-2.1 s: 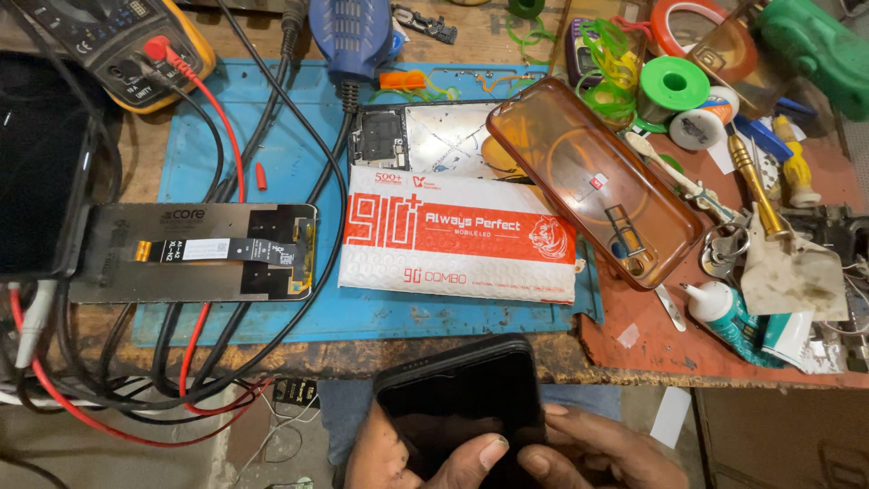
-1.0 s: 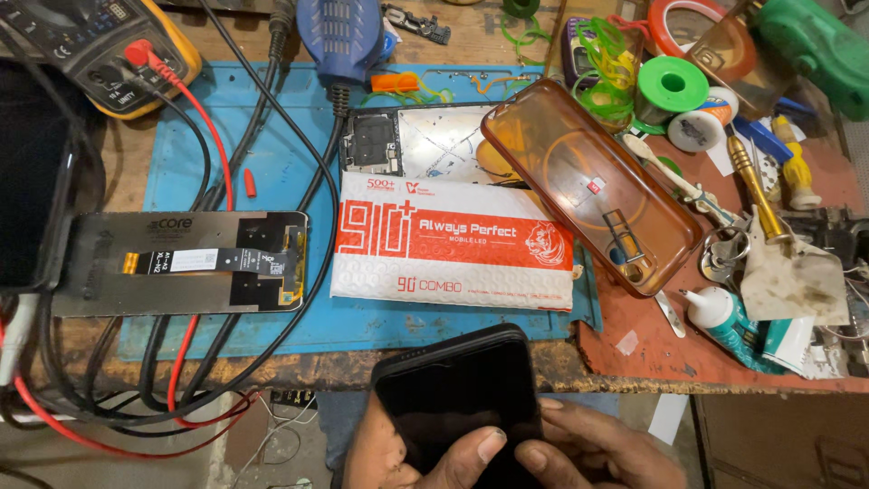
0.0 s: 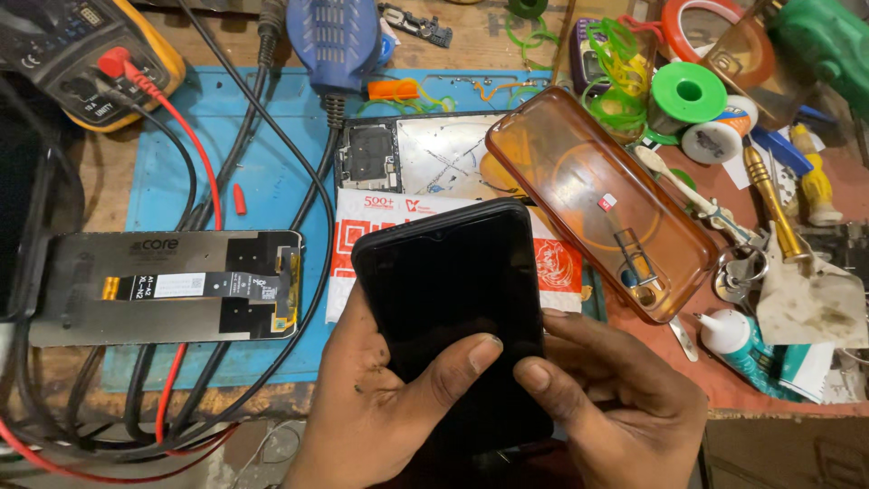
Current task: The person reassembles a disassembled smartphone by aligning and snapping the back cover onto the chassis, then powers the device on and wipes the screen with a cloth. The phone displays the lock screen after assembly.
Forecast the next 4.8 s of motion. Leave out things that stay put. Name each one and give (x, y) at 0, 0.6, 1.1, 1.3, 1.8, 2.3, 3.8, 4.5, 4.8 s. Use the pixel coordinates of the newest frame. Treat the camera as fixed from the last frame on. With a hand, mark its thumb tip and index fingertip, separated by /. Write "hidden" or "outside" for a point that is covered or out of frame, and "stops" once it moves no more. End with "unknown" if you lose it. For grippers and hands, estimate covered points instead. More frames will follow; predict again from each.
black smartphone: (459, 326) (458, 330) (457, 332) (457, 332) (460, 328) (470, 340) outside outside outside
left hand: (486, 347)/(452, 250) (489, 350)/(455, 256) (489, 354)/(453, 254) (489, 352)/(453, 255) (486, 352)/(451, 266) (494, 390)/(463, 307) outside/(508, 450) (483, 487)/(461, 432) outside/(460, 434)
right hand: (530, 372)/(552, 318) (531, 372)/(551, 320) (532, 376)/(551, 324) (531, 375)/(553, 322) (532, 377)/(553, 324) (555, 392)/(566, 330) (624, 440)/(605, 411) (568, 474)/(552, 413) (556, 426)/(558, 407)

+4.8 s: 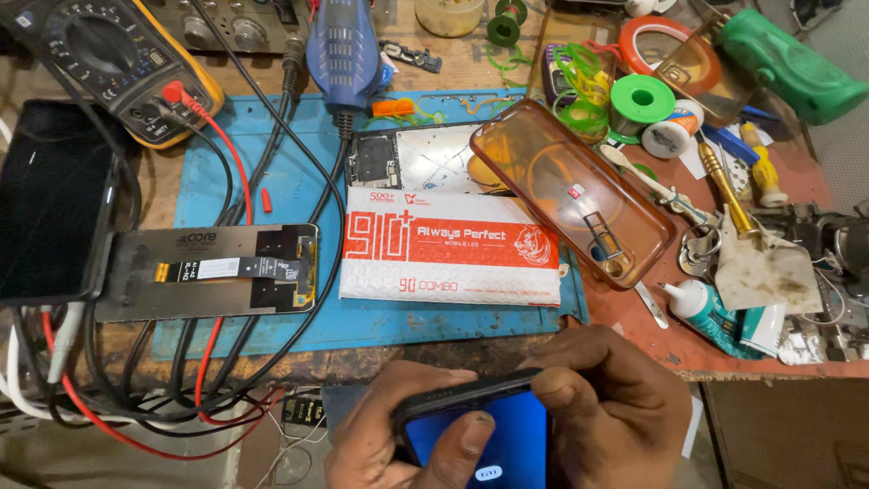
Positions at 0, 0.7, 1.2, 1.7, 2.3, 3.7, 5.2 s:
black smartphone: (482, 435) (576, 400) (595, 428) (560, 459) (517, 455) (467, 397) (472, 374)
white wiping cloth: (766, 272) (766, 272) (766, 272) (766, 272) (766, 272) hidden (524, 310)
left hand: (475, 416)/(452, 378) (441, 417)/(435, 359) (439, 461)/(443, 432) (450, 472)/(403, 456) (348, 409)/(378, 410) (480, 398)/(424, 327) (489, 381)/(416, 305)
right hand: (541, 382)/(543, 368) (654, 405)/(671, 371) (666, 423)/(690, 384) (611, 459)/(631, 417) (576, 459)/(598, 415) (782, 350)/(801, 337) (527, 384)/(533, 329)

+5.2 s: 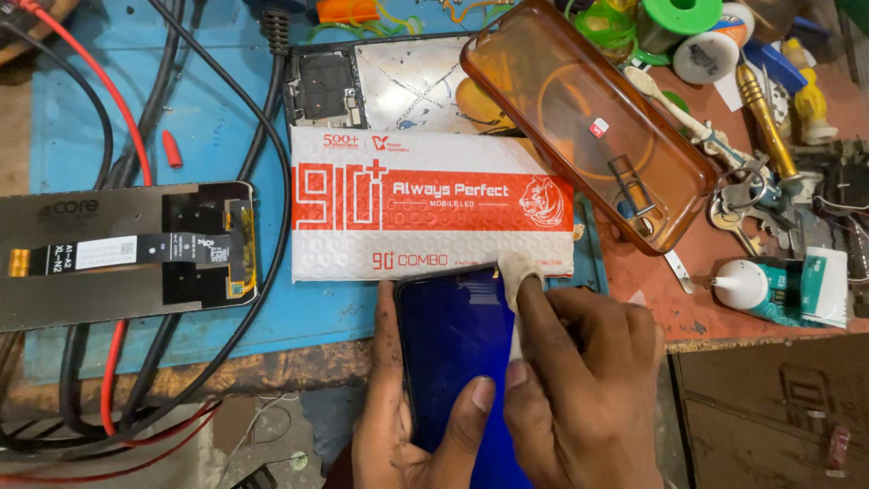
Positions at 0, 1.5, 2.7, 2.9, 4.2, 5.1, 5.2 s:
black smartphone: (462, 378) (467, 387) (469, 394) stops
white wiping cloth: (517, 285) (535, 402) (515, 286) (537, 404) (558, 478) (538, 436) (534, 397)
left hand: (485, 388)/(386, 290) (485, 385)/(384, 288) (484, 397)/(380, 303) (485, 398)/(379, 306) (491, 394)/(386, 302) stops
right hand: (527, 381)/(534, 314) (530, 445)/(523, 385) (536, 443)/(554, 358) (533, 459)/(555, 411) (570, 487)/(577, 474) (549, 433)/(549, 426) (549, 413)/(550, 409)

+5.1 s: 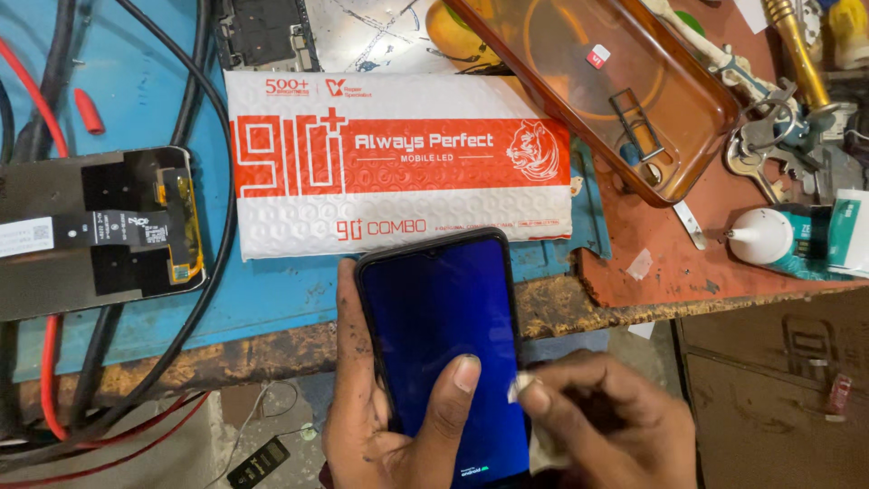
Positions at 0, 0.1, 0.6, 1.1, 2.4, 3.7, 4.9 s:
white wiping cloth: (527, 401) (523, 361) (554, 440) (533, 442) (520, 371) (499, 309) (503, 261)
right hand: (538, 397)/(538, 390) (539, 376)/(539, 372) (552, 465)/(562, 448) (545, 457)/(557, 441) (545, 406)/(544, 376) (519, 338)/(511, 304) (533, 315)/(530, 280)

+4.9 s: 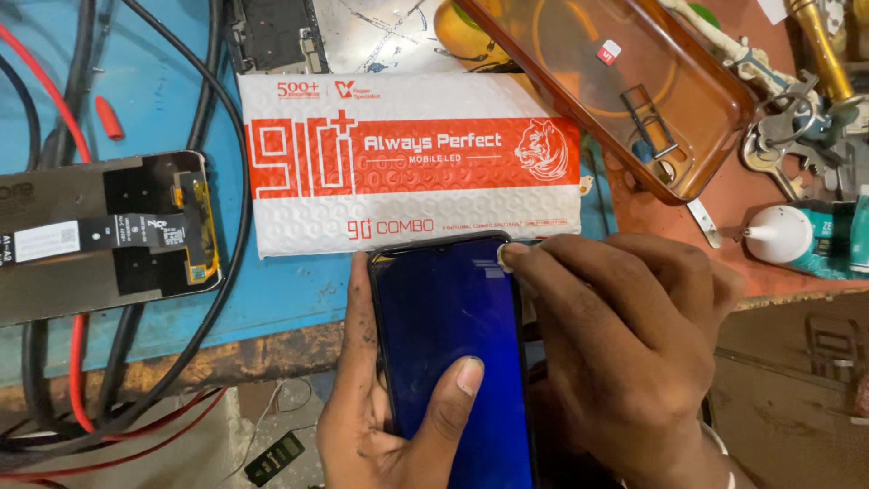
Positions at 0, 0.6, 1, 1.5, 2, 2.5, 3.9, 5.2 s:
black smartphone: (452, 361) (449, 361) (451, 361) (452, 367) (460, 378) (456, 368) (450, 363) (515, 438)
white wiping cloth: (508, 257) (513, 329) (511, 303) (515, 318) (545, 407) (568, 473) (552, 411) outside
left hand: (473, 364)/(363, 258) (473, 359)/(363, 255) (473, 360)/(363, 256) (472, 358)/(365, 254) (476, 366)/(366, 263) (474, 360)/(351, 268) (465, 358)/(348, 271) (512, 467)/(430, 338)
right hand: (539, 312)/(535, 276) (533, 353)/(529, 307) (540, 346)/(536, 311) (544, 362)/(541, 330) outside/(600, 480) (555, 471)/(558, 424) (545, 427)/(565, 373) (742, 476)/(683, 452)

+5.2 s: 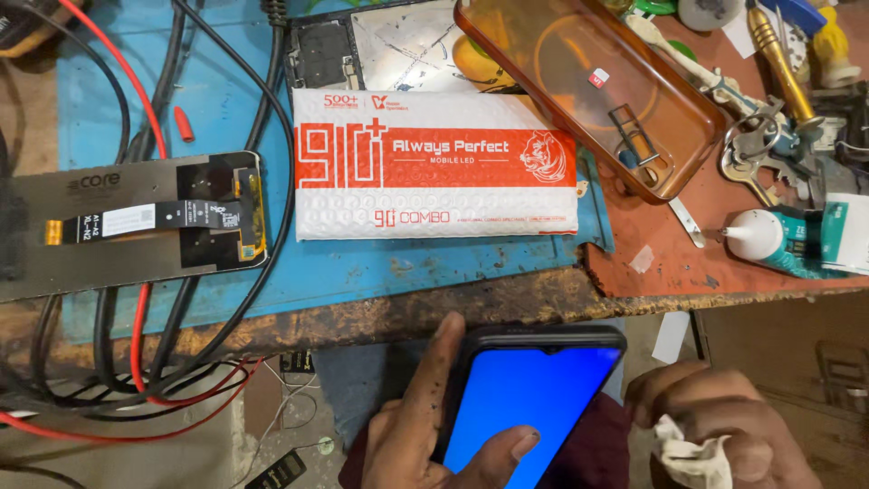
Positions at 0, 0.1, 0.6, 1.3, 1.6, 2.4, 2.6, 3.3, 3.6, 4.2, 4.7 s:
black smartphone: (523, 410) (532, 421) (547, 433) (510, 400) (511, 400) (545, 438) (559, 439) (524, 404) (516, 392) (506, 387) (502, 393)
white wiping cloth: (693, 456) (696, 461) (658, 421) (672, 424) (685, 427) (689, 429) (642, 423) (852, 55) stops
translucent orange phone case: (592, 79) (592, 79) (592, 79) (592, 79) (592, 79) (592, 79) (592, 79) (592, 79) (592, 79) (578, 50) (563, 47)
left hand: (519, 437)/(446, 318) (525, 453)/(457, 326) (506, 481)/(485, 331) (451, 407)/(426, 357) (442, 410)/(416, 364) (474, 456)/(505, 393) (541, 458)/(543, 403) (507, 411)/(515, 366) (506, 411)/(505, 355) (515, 424)/(484, 334) (519, 432)/(515, 374)
right hand: (739, 455)/(685, 438) (731, 451)/(696, 419) (636, 392)/(654, 333) (657, 395)/(670, 354) (662, 400)/(677, 358) (647, 401)/(642, 359) (626, 384)/(608, 344) (837, 241)/(838, 215) (749, 161)/(772, 130) (646, 136)/(663, 84) (635, 140)/(649, 109)

